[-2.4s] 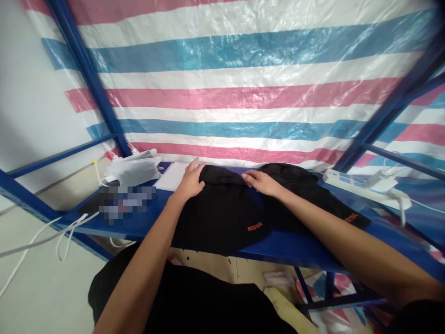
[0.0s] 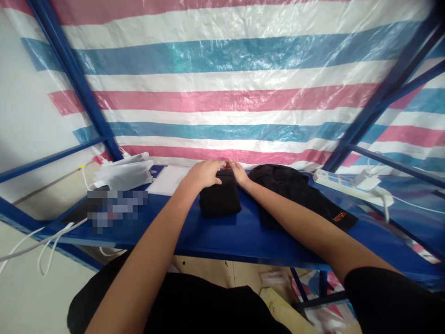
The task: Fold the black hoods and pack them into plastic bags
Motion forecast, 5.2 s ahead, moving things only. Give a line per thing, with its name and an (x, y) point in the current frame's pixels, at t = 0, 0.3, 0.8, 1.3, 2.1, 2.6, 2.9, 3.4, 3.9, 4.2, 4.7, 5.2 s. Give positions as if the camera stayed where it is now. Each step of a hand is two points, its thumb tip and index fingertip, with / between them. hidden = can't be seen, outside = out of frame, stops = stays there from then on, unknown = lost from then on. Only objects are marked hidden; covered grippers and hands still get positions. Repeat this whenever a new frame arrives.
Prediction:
black hood with orange logo: (220, 196) (223, 197) (218, 199) (221, 192) (217, 185) (218, 184) (220, 183) (225, 184) (224, 185) (226, 180) (221, 184) (220, 184)
left hand: (222, 183)/(227, 170) (232, 184)/(230, 185) (226, 185)/(230, 184) (206, 164)/(216, 172) (218, 185)/(210, 171) (215, 181)/(220, 176) (226, 199)/(225, 183) (220, 186)/(224, 181) (224, 195)/(225, 177) (218, 192)/(223, 191) (218, 183)/(220, 183) (216, 181)/(214, 180)

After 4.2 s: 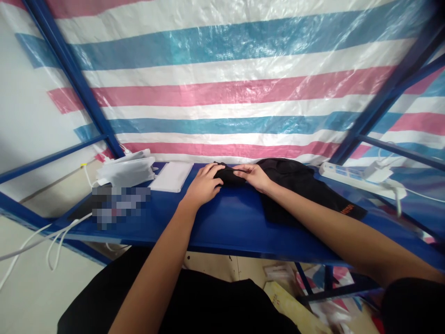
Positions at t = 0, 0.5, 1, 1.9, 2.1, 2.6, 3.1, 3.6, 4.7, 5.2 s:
black hood with orange logo: (228, 175) (224, 180) (222, 180) (225, 185) (225, 185) (224, 183) (223, 185) (225, 189) (221, 180) (226, 173)
left hand: (220, 188)/(225, 187) (220, 178)/(222, 179) (218, 177)/(216, 176) (225, 191)/(227, 184) (221, 193)/(225, 183) (219, 191)/(221, 179) (220, 192)/(220, 180) (226, 195)/(219, 182) (213, 187)/(214, 171) (187, 178)/(184, 174)
right hand: (234, 173)/(231, 170) (230, 183)/(222, 180) (228, 181)/(224, 178) (226, 178)/(226, 178) (227, 181)/(224, 178) (227, 187)/(224, 179) (228, 178)/(228, 177) (225, 199)/(216, 182) (228, 191)/(227, 188) (232, 181)/(236, 175)

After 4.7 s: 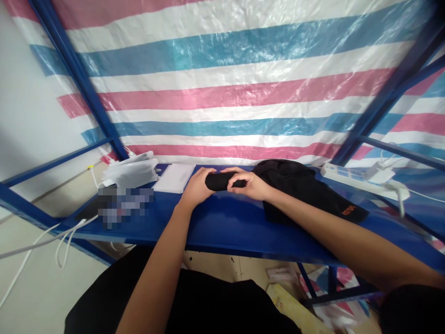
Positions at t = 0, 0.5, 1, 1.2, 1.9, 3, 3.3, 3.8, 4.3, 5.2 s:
black hood with orange logo: (222, 181) (227, 174) (227, 174) (227, 175) (226, 173) (222, 179) (223, 182) (223, 181) (224, 184) (224, 185)
frosted plastic bag: hidden (174, 176) (173, 176) (175, 175) (189, 173) (210, 174) (213, 175) (209, 176) (215, 183) (217, 183)
left hand: (215, 188)/(216, 172) (190, 179)/(186, 175) (181, 181)/(182, 182) (182, 182)/(183, 177) (189, 176)/(197, 175) (212, 190)/(211, 169) (216, 195)/(216, 166) (213, 188)/(217, 170) (221, 196)/(220, 167) (226, 194)/(225, 173)
right hand: (229, 192)/(228, 188) (234, 182)/(237, 176) (233, 182)/(237, 176) (233, 182)/(237, 176) (235, 180)/(239, 174) (234, 188)/(231, 192) (238, 188)/(229, 194) (233, 189)/(227, 193) (233, 189)/(228, 195) (232, 187)/(226, 178)

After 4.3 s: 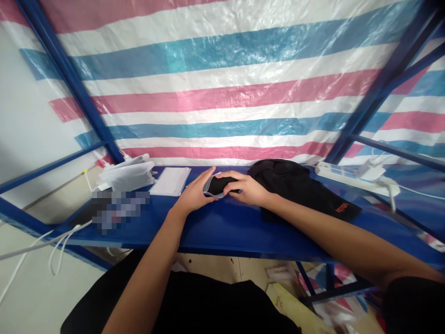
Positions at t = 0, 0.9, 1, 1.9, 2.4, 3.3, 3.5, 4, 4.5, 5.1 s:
frosted plastic bag: (211, 185) (213, 184) (215, 186) (215, 185) (215, 179) (217, 186) (217, 183) (218, 178) (216, 184) (219, 183)
left hand: (217, 197)/(216, 168) (222, 195)/(221, 174) (223, 194)/(225, 176) (211, 180)/(217, 176) (205, 171)/(207, 171) (220, 183)/(225, 179) (215, 179)/(218, 179) (201, 172)/(199, 170) (204, 174)/(201, 168) (209, 175)/(209, 175)
right hand: (228, 190)/(224, 196) (228, 188)/(221, 179) (227, 189)/(221, 183) (225, 192)/(220, 179) (227, 180)/(231, 161) (227, 184)/(221, 184) (228, 178)/(226, 180) (240, 164)/(241, 168) (229, 176)/(230, 176) (232, 172)/(233, 174)

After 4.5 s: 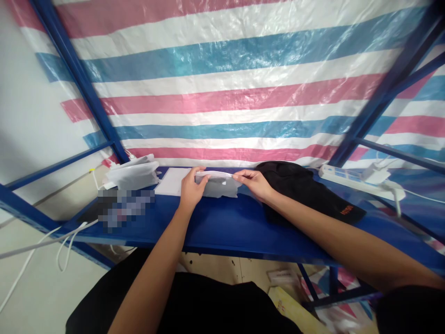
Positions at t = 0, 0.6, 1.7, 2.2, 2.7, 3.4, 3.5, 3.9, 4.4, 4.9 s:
black hood with orange logo: (220, 187) (224, 187) (223, 176) (223, 178) (225, 186) (228, 192) (231, 194) (207, 163) (168, 168) (165, 169)
frosted plastic bag: (220, 185) (224, 184) (224, 174) (224, 176) (226, 183) (229, 190) (231, 191) (207, 162) (168, 167) (165, 169)
stack of flat white plastic bags: (172, 181) (172, 181) (172, 181) (172, 181) (172, 181) (172, 181) (172, 181) (173, 181) (190, 185) (194, 181)
left hand: (209, 175)/(205, 169) (214, 175)/(213, 176) (223, 189)/(218, 176) (222, 188)/(219, 178) (223, 185)/(221, 179) (223, 188)/(220, 179) (217, 182)/(217, 177) (188, 186)/(190, 183) (210, 190)/(212, 189) (209, 188)/(209, 185)
right hand: (234, 177)/(234, 177) (237, 173)/(238, 175) (239, 169)/(242, 175) (239, 173)/(241, 176) (234, 178)/(245, 188) (229, 183)/(241, 191) (229, 182)/(241, 191) (199, 148)/(208, 155) (161, 156)/(165, 158) (199, 160)/(205, 162)

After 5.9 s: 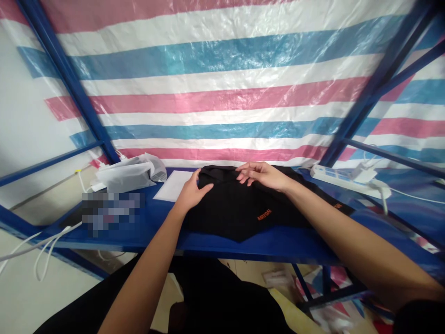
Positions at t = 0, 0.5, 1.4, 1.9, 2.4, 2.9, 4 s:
black hood with orange logo: (233, 204) (227, 199) (215, 198) (221, 209) (225, 198) (223, 188) (245, 221)
left hand: (210, 184)/(203, 170) (274, 217)/(267, 200) (201, 210)/(200, 209) (231, 263)/(240, 232) (223, 190)/(224, 185) (237, 207)/(232, 196) (240, 244)/(264, 222)
right hand: (242, 173)/(238, 171) (242, 173)/(246, 170) (203, 168)/(204, 169) (221, 168)/(218, 173) (235, 161)/(227, 179) (223, 182)/(228, 178) (231, 163)/(227, 177)

